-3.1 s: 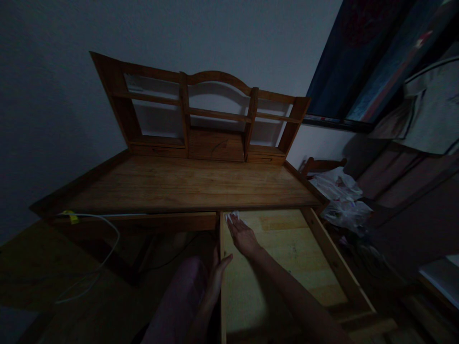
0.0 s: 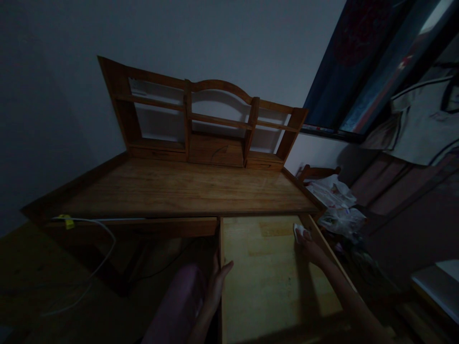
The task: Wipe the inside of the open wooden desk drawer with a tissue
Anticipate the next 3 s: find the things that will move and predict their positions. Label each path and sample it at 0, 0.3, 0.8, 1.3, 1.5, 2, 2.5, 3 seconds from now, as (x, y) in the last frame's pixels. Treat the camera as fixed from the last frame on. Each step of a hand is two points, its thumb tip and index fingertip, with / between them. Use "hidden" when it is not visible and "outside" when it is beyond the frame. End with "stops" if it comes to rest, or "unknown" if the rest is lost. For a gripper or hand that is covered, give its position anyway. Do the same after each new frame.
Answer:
crumpled white tissue: (300, 231) (301, 236) (304, 234) (298, 224) (297, 224) (308, 237) (310, 246) (288, 239)
right hand: (305, 248)/(297, 227) (309, 248)/(300, 239) (310, 248)/(303, 237) (301, 237)/(298, 225) (300, 236)/(297, 226) (311, 250)/(306, 240) (311, 258)/(307, 244) (294, 254)/(284, 236)

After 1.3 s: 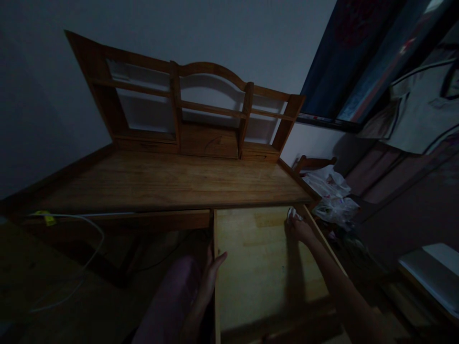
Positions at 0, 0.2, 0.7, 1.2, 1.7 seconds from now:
crumpled white tissue: (293, 214) (292, 214) (302, 227) (304, 235) (282, 229)
right hand: (295, 227)/(292, 216) (295, 226)/(292, 216) (305, 239)/(300, 230) (304, 247)/(301, 233) (288, 243)/(278, 226)

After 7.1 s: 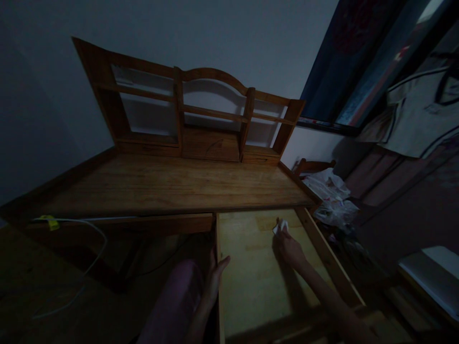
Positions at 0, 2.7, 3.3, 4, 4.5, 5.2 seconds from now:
crumpled white tissue: (280, 227) (228, 241) (283, 215) (269, 227) (229, 219) (225, 224)
right hand: (284, 242)/(278, 225) (236, 253)/(223, 242) (288, 226)/(281, 215) (277, 242)/(267, 229) (233, 231)/(225, 218) (230, 239)/(219, 226)

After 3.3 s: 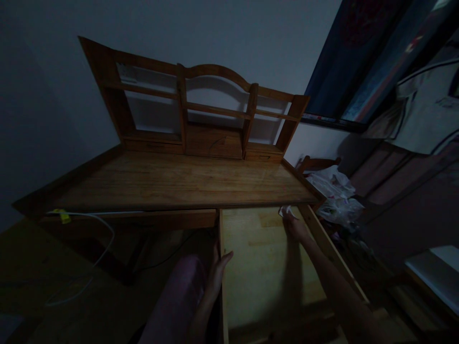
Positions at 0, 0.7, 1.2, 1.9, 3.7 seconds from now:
crumpled white tissue: (286, 212) (271, 223) (231, 215) (228, 219) (228, 221)
right hand: (291, 223)/(284, 211) (280, 238)/(270, 226) (236, 227)/(228, 214) (233, 234)/(222, 222) (236, 238)/(223, 223)

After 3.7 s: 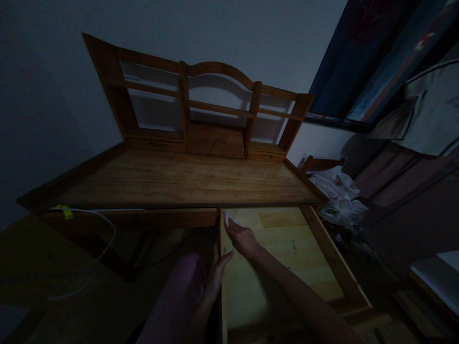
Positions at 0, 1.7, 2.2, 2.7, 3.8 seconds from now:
crumpled white tissue: (229, 221) (256, 216) (232, 216) (232, 229) (299, 224)
right hand: (237, 238)/(223, 223) (256, 227)/(251, 216) (235, 234)/(226, 218) (242, 242)/(230, 231) (303, 238)/(297, 230)

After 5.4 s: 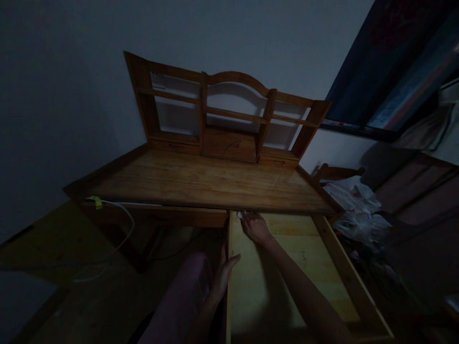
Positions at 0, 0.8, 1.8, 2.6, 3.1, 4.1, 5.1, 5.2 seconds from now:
crumpled white tissue: (241, 215) (299, 219) (315, 233) (302, 244) (250, 241) (241, 237) (240, 247) (240, 250)
right hand: (244, 221)/(241, 212) (300, 225)/(297, 217) (310, 243)/(311, 235) (286, 248)/(288, 253) (241, 273)/(238, 246) (237, 270)/(233, 238) (238, 283)/(231, 252) (238, 287)/(232, 256)

